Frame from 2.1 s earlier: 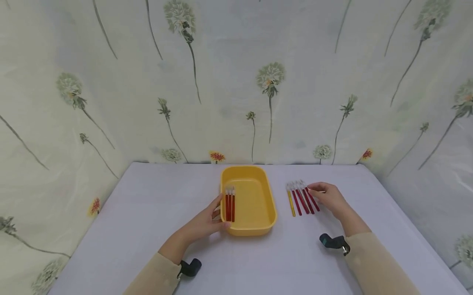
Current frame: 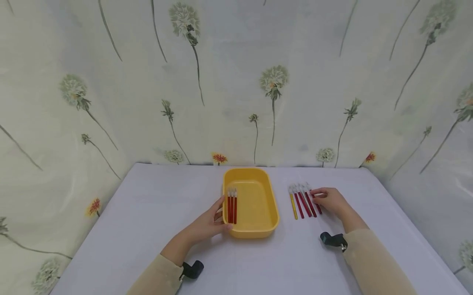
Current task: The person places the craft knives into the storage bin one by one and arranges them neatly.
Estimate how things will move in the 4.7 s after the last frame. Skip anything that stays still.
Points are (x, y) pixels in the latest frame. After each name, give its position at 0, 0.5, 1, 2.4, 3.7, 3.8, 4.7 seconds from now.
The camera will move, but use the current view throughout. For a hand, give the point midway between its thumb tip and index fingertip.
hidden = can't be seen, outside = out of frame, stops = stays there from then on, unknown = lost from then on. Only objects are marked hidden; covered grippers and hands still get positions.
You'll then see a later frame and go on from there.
red craft knife with clear cap: (315, 200) (315, 201) (313, 198) (283, 195) (252, 194) (251, 194) (243, 202)
right hand: (318, 195) (318, 194) (317, 190) (288, 186) (258, 188) (257, 189) (249, 197)

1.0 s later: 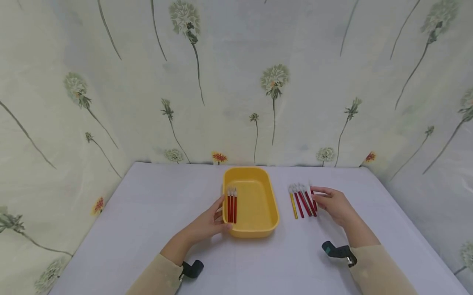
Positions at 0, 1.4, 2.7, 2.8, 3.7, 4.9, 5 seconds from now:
red craft knife with clear cap: (313, 197) (284, 194) (253, 193) (251, 194) (244, 202) (242, 206) (242, 206)
right hand: (317, 190) (289, 185) (259, 188) (257, 188) (250, 196) stops

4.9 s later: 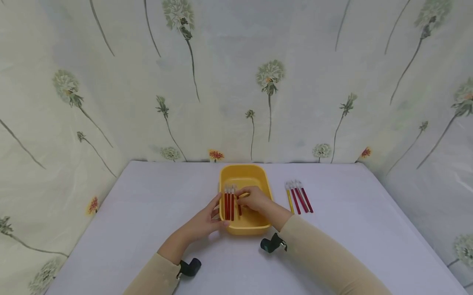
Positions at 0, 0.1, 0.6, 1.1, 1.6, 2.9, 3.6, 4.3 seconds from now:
right hand: (245, 196) (244, 197) (245, 197) (247, 194) (252, 188) (287, 183) (305, 183) (310, 190)

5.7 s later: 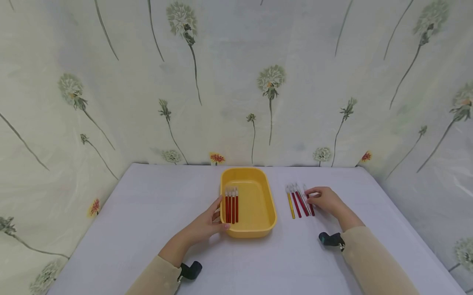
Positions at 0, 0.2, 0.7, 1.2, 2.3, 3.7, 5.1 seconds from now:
red craft knife with clear cap: (309, 201) (310, 202) (313, 202) (309, 200) (285, 198) (248, 198) (242, 204)
right hand: (312, 196) (314, 195) (316, 196) (313, 193) (289, 189) (255, 191) (248, 198)

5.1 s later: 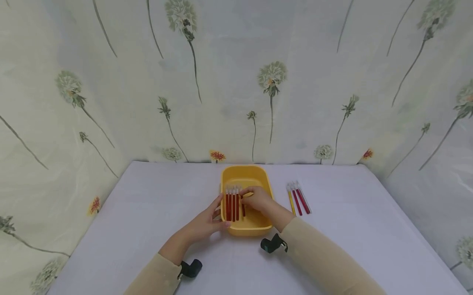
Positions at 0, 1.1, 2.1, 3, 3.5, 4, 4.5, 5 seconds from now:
right hand: (249, 196) (249, 198) (252, 190) (278, 181) (296, 183) (306, 187) (308, 191) (308, 193)

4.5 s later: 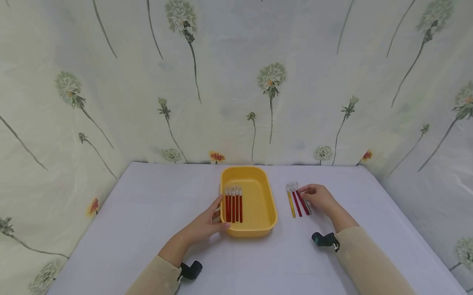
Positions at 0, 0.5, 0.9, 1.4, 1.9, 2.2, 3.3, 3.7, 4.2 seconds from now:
silver craft knife with clear cap: (305, 200) (305, 200) (305, 200) (306, 201) (307, 198) (305, 195) (275, 194) (262, 193) (249, 197)
right hand: (307, 192) (308, 194) (309, 194) (310, 193) (310, 191) (308, 189) (281, 186) (268, 187) (256, 191)

